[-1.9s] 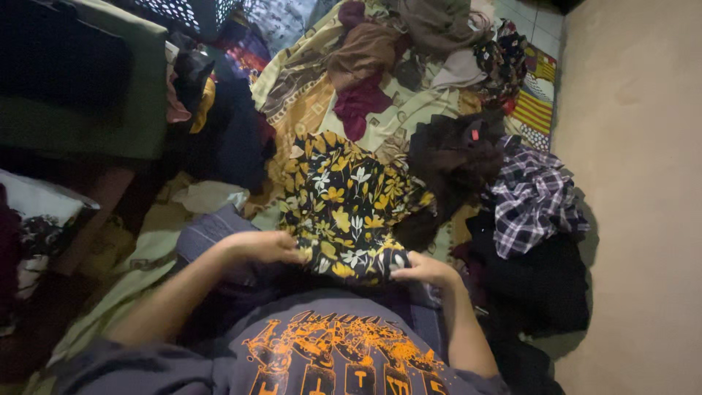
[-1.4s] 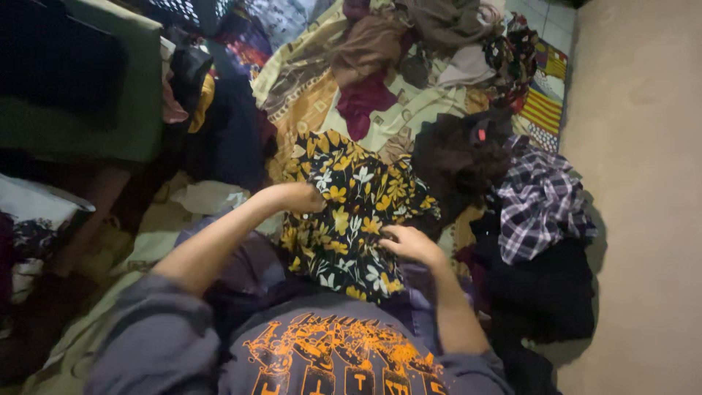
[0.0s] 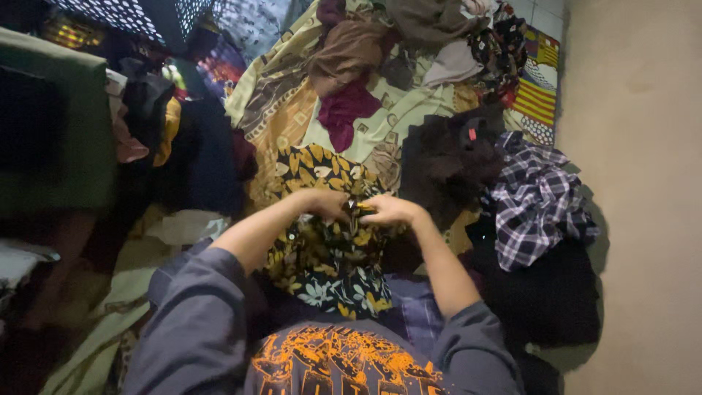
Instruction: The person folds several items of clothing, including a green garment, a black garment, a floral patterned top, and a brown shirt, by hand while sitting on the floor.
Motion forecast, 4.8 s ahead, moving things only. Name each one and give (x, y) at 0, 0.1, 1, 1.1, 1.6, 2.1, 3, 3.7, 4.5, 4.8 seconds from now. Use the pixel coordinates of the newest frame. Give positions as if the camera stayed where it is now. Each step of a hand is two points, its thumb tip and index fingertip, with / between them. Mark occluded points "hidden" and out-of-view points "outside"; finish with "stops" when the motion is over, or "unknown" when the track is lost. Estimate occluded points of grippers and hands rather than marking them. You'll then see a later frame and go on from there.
black and yellow floral top: (327, 228) (330, 230) (335, 229) (335, 220) (334, 210) (340, 202) (318, 182) (99, 145) (39, 96) (35, 109)
left hand: (351, 225)/(344, 217) (349, 219)/(336, 215) (341, 193)/(339, 147) (323, 255)/(333, 229) (305, 244)/(305, 238) (294, 162)/(293, 151) (293, 215)/(297, 188) outside (16, 67)/outside (24, 89)/outside
right hand: (369, 220)/(365, 217) (393, 216)/(386, 210) (361, 209)/(362, 200) (355, 240)/(358, 224) (389, 242)/(384, 234) (404, 170)/(401, 165) (352, 197)/(339, 183) (148, 85)/(132, 72) (93, 108)/(77, 65) (113, 148)/(95, 101)

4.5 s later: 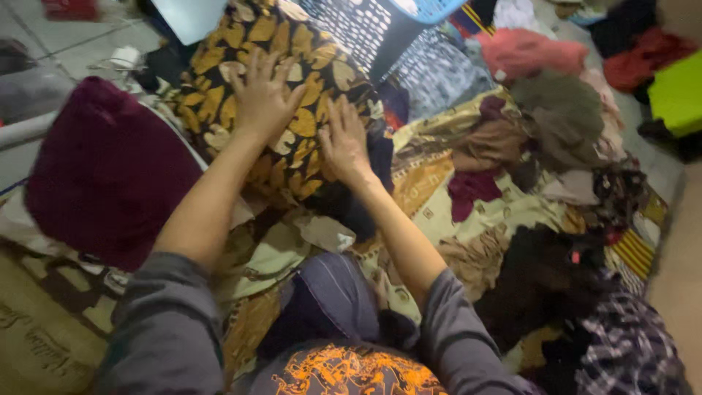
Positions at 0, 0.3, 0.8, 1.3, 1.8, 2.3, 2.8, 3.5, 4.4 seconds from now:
black and yellow floral top: (280, 104) (280, 114) (308, 141) stops
dark brown shirt: (532, 285) (532, 285) (532, 285) (532, 299) (473, 281) (447, 280) (483, 306) (461, 261) (473, 285)
black garment with red tag: (579, 257) (579, 257) (579, 257) (579, 257) (580, 287) (607, 309) stops
left hand: (303, 90)/(288, 60) (292, 103)/(281, 72) (382, 213)/(387, 183) (415, 273)/(423, 250) (409, 279)/(403, 277) (398, 230)/(394, 228) (435, 286)/(436, 256) (418, 239)/(414, 232) (417, 252)/(397, 228)
right hand: (321, 130)/(331, 100) (318, 163)/(330, 127) (415, 277)/(420, 254) (488, 310)/(514, 310) (424, 306)/(422, 284) (466, 288)/(488, 274) (518, 301)/(513, 290) (539, 274)/(531, 268) (463, 315)/(459, 303)

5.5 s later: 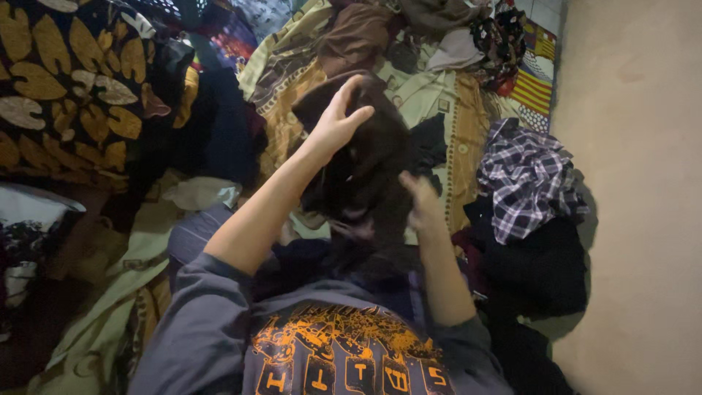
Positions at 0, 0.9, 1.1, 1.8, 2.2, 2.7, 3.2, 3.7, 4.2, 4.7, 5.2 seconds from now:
dark brown shirt: (356, 165) (355, 181) (361, 182) (346, 181) (345, 179) (348, 189) (411, 172) (373, 175) (365, 190) (360, 198) (421, 195)
left hand: (368, 110)/(358, 81) (359, 161)/(363, 179) (361, 170)/(376, 178) (380, 206)/(367, 165) (358, 189)/(377, 167) (347, 214)/(372, 203) (315, 230)/(340, 222) (323, 156)/(311, 111) (396, 136)/(406, 142) (418, 176)/(430, 170) (438, 330)/(426, 338)
right hand: (402, 174)/(392, 173) (417, 184)/(413, 161) (412, 177)/(425, 150) (389, 173)/(382, 175) (383, 193)/(379, 190) (385, 195)/(377, 183) (522, 129)/(520, 113) (435, 138)/(426, 131) (410, 187)/(425, 162) (379, 199)/(371, 184) (378, 190)/(366, 171)

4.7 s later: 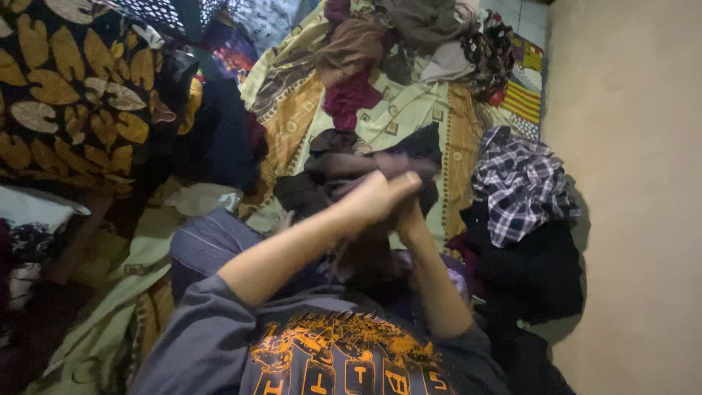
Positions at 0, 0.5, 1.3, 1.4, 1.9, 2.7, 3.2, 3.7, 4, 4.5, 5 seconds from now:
dark brown shirt: (360, 203) (419, 198) (379, 190) (368, 193) (336, 177) (319, 240) (362, 244) (341, 230) (366, 221) (357, 192) (339, 180)
left hand: (417, 179)/(428, 173) (440, 327)/(427, 337) (372, 174)/(382, 184) (344, 143)/(359, 148) (326, 127)/(343, 138) (333, 130)/(349, 138) (377, 182)/(389, 187) (362, 167)/(374, 169) (360, 159)/(373, 160) (291, 107)/(311, 103) (277, 117)/(297, 111)
right hand: (379, 205)/(370, 191) (377, 194)/(366, 177) (390, 172)/(378, 155) (395, 173)/(383, 155) (400, 167)/(389, 150) (376, 188)/(363, 174) (386, 184)/(372, 170) (358, 217)/(342, 210) (378, 188)/(362, 179) (443, 176)/(429, 167) (502, 168)/(500, 153)

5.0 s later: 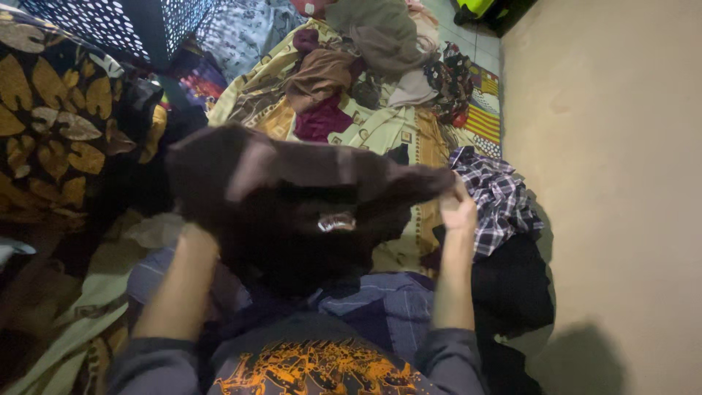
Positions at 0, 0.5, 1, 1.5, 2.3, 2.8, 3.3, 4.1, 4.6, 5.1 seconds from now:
dark brown shirt: (307, 203) (303, 207) (314, 227) (361, 227) (332, 205) (334, 210) (333, 207) (366, 194) (423, 155) (407, 174)
left hand: (237, 148)/(258, 140) (299, 156)/(317, 150) (324, 181)/(345, 177) (265, 189)/(284, 183) (291, 237)/(299, 217) (298, 220)/(301, 215) (306, 179)/(312, 174) (302, 170)/(290, 146) (284, 125)/(298, 129) (234, 119)/(261, 119)
right hand: (462, 181)/(459, 167) (357, 215)/(351, 189) (362, 182)/(352, 176) (475, 184)/(474, 171) (342, 229)/(335, 226) (369, 204)/(373, 191) (362, 228)/(356, 214) (460, 144)/(442, 145) (580, 109)/(571, 92) (564, 190)/(550, 181)

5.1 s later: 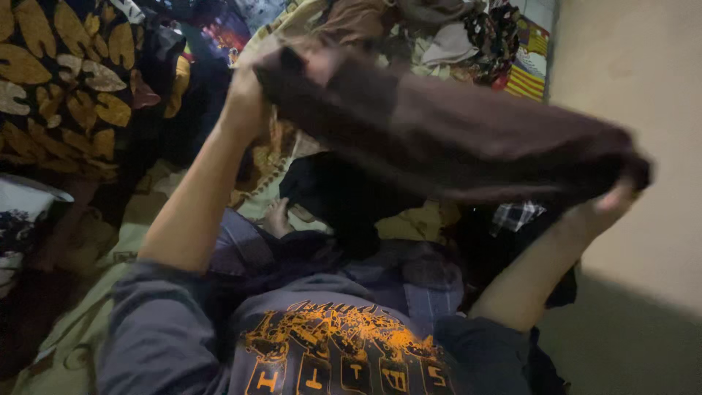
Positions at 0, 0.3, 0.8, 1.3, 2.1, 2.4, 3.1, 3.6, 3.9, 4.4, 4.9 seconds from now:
dark brown shirt: (450, 137) (363, 214) (347, 196) (346, 197) (344, 196) (329, 197) (325, 190) (326, 206) (331, 203) stops
left hand: (265, 64)/(293, 65) (318, 254)/(341, 243) (318, 260)/(318, 256) (322, 260)/(324, 255) (345, 237)/(343, 238) (331, 173)/(336, 171) (314, 172)/(310, 153) (331, 176)/(332, 173) (327, 161)/(339, 164) (329, 159)/(350, 164) (327, 159)/(332, 158)
right hand: (634, 166)/(616, 155) (468, 224)/(457, 223) (423, 149)/(428, 143) (347, 147)/(361, 134) (428, 137)/(439, 131) (350, 216)/(340, 208) (365, 175)/(361, 170) (359, 184)/(356, 179) (364, 182)/(360, 179) (388, 176)/(383, 174) (378, 182)/(378, 185)

